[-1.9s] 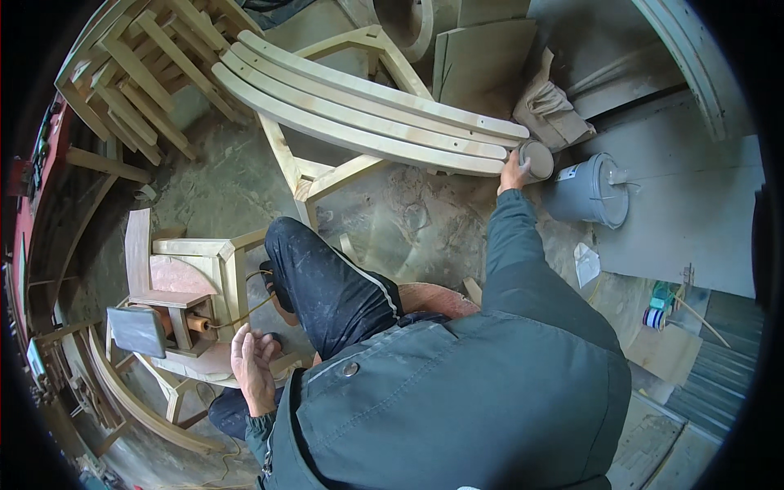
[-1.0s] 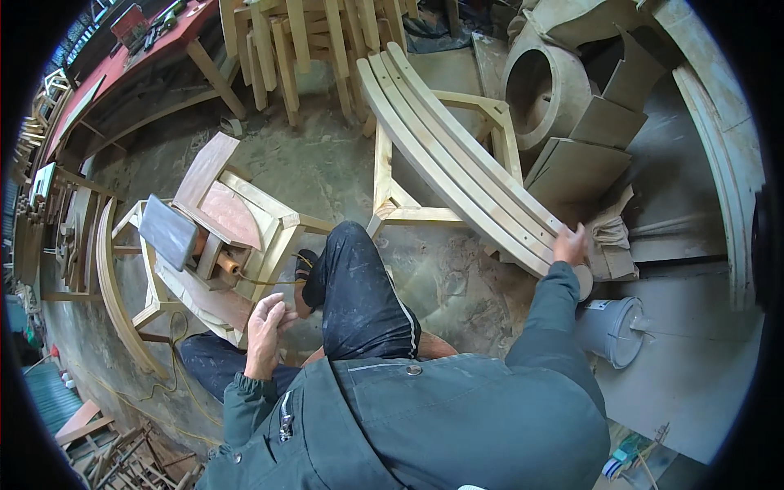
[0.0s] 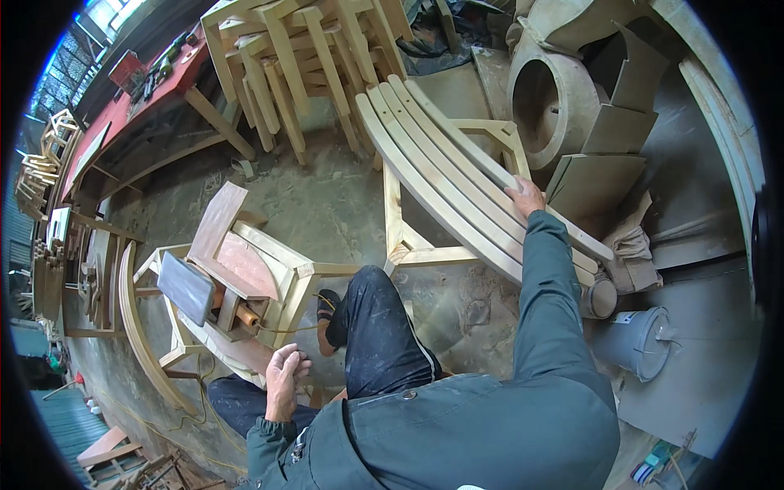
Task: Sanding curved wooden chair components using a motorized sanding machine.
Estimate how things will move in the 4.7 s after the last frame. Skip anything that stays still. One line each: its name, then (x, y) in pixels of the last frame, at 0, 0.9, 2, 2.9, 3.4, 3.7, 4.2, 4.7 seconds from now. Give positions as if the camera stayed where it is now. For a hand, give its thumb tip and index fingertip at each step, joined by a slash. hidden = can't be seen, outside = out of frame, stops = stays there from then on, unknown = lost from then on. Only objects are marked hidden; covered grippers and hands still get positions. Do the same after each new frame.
curved pale wooden slat: (502, 179) (487, 167) stops
curved pale wooden slat: hidden hidden (144, 335) (157, 313) (298, 312) (313, 362) (291, 355) (270, 342)
left hand: (295, 354)/(296, 347) (258, 356)/(260, 347) (198, 369)/(199, 364) (230, 343)/(232, 334) (174, 326)/(157, 315) (205, 289)/(180, 282) (195, 281)/(175, 270) (173, 270)/(155, 260)
right hand: (507, 187)/(514, 175) (429, 235)/(428, 228) (323, 281)/(318, 274) (301, 370)/(274, 327) (415, 375)/(418, 350) (441, 383)/(429, 363) (413, 384)/(391, 358) (374, 368)/(345, 340)

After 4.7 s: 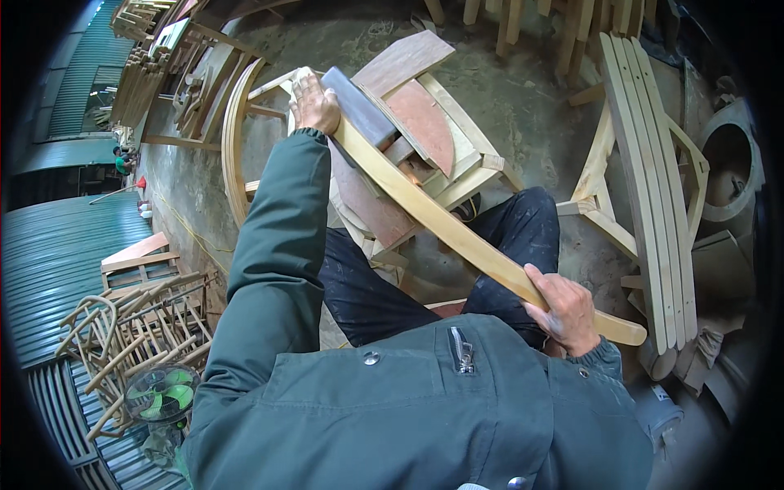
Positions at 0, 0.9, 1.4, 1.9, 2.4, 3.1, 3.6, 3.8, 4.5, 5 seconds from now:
curved pale wooden slat: (439, 222) (434, 215) (456, 245) (405, 189) (381, 131) (429, 218) (386, 160) (362, 133) (343, 103) (396, 147)
left hand: (333, 91)/(310, 73) (323, 88)/(303, 72) (365, 123)/(337, 99) (317, 71)/(300, 55) (323, 57)/(301, 44) (360, 120)/(335, 97) (326, 68)/(305, 53) (315, 53)/(296, 41) (315, 50)/(305, 47) (418, 151)/(376, 123)
right hand: (531, 308)/(532, 267) (527, 301)/(523, 260) (560, 348)/(561, 317) (508, 285)/(492, 242) (430, 194)/(411, 151) (531, 326)/(521, 296) (495, 271)/(476, 245) (475, 237)/(448, 211) (451, 215)/(419, 185) (515, 301)/(494, 283)

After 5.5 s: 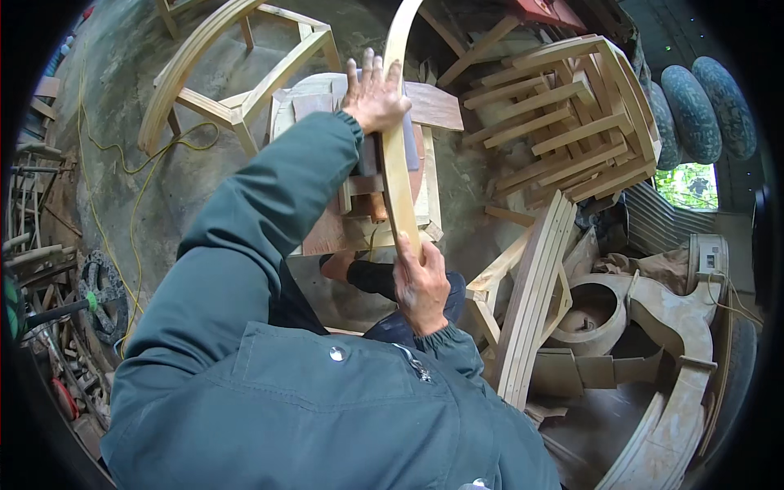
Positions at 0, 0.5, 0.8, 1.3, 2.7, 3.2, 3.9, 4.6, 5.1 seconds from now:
curved pale wooden slat: (392, 122) (386, 72) (381, 52) (362, 24) (385, 152) (369, 64) (348, 43) (396, 201) (407, 202)
left hand: (406, 100)/(392, 60) (398, 53)/(389, 20) (396, 30)/(388, 7) (380, 6)/outside (399, 129)/(384, 82) (383, 37)/(376, 11) (349, 16)/outside (408, 224)/(392, 171) (449, 215)/(439, 186)
right hand: (401, 264)/(403, 235) (389, 191)/(388, 158) (384, 146)/(382, 114) (379, 105)/(375, 73) (404, 298)/(406, 276) (382, 163)/(377, 133) (372, 142)/(368, 110) (426, 370)/(439, 342) (419, 372)/(439, 348)

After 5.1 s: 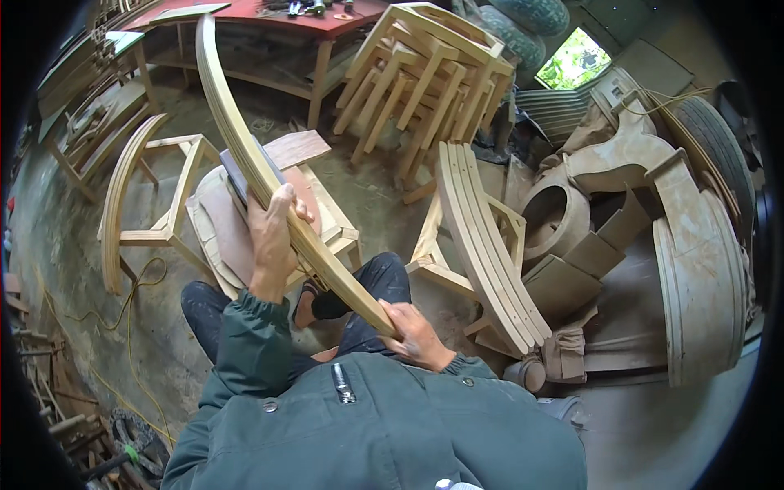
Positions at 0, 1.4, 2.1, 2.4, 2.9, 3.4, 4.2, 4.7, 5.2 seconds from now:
curved pale wooden slat: (272, 202) (327, 280) (342, 299) (316, 275) (326, 273) (358, 251) (352, 233) (339, 226) (316, 197)
left hand: (292, 189)/(283, 180) (271, 187)/(251, 164) (272, 201)/(257, 175) (252, 166)/(243, 145) (262, 173)/(247, 150) (295, 173)/(271, 148) (288, 160)/(252, 142) (287, 163)/(252, 146) (245, 126)/(215, 120)
right hand: (386, 337)/(383, 303) (438, 358)/(434, 332) (442, 370)/(441, 345) (416, 345)/(416, 314) (421, 353)/(424, 324) (442, 364)/(431, 365) (423, 340)/(420, 340) (429, 339)/(425, 339) (382, 280)/(384, 280)

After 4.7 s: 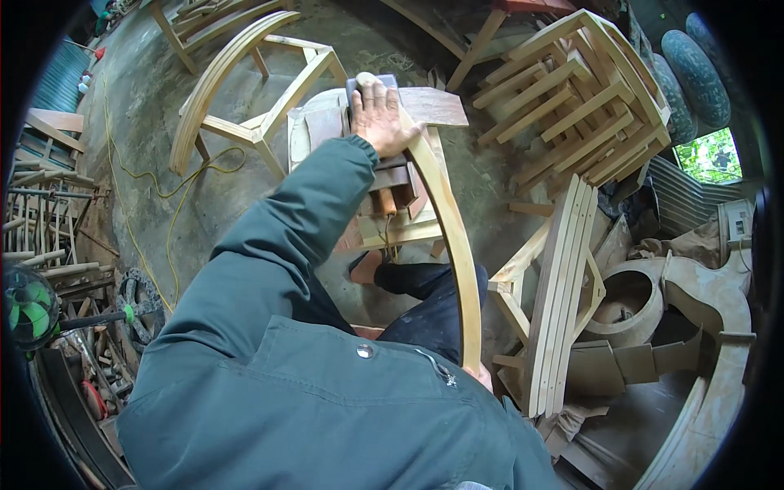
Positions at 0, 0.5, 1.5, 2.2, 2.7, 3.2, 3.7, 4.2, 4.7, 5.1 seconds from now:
curved pale wooden slat: (452, 223) (444, 178) (412, 286) (398, 216) (400, 187) (405, 234) (395, 182) (384, 137) (378, 108) (394, 199)
left hand: (427, 124)/(394, 86) (394, 60)/(360, 39) (384, 127)/(373, 96) (380, 61)/(377, 38) (388, 92)/(380, 63) (394, 147)/(383, 112) (388, 83)/(384, 57) (381, 40)/(376, 21) (377, 69)/(366, 44) (400, 172)/(390, 133)
right hand: (469, 374)/(465, 369) (465, 300)/(465, 298) (464, 388)/(476, 366) (451, 349)/(462, 311) (429, 291)/(447, 252) (459, 385)/(470, 355) (447, 345)/(453, 318) (428, 275)/(436, 237) (413, 231)/(424, 194) (436, 354)/(446, 326)

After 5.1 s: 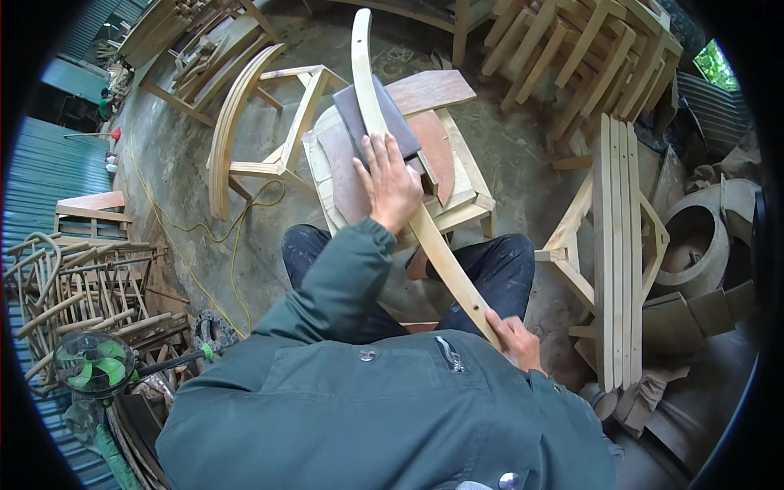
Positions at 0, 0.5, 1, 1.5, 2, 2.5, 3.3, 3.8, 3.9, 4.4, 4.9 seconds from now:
curved pale wooden slat: (404, 196) (381, 157) (356, 105) (347, 74) (327, 55) (354, 83) (345, 66) (325, 54) (328, 59) (366, 108) (420, 198)
left hand: (406, 167)/(383, 134) (377, 117)/(358, 88) (355, 64)/(338, 44) (343, 36)/(329, 33) (338, 32)/(333, 34) (361, 61)/(336, 58) (359, 44)/(342, 42) (342, 44)/(317, 42) (341, 47)/(317, 46) (380, 100)/(344, 83) (438, 198)/(402, 159)
right hand: (486, 341)/(488, 310) (447, 288)/(441, 262) (408, 207)/(394, 177) (393, 150)/(375, 123) (363, 110)/(349, 87) (409, 173)/(394, 144) (376, 141)/(364, 118) (366, 112)/(350, 90) (373, 119)/(355, 96) (437, 217)/(418, 188) (512, 350)/(505, 330)

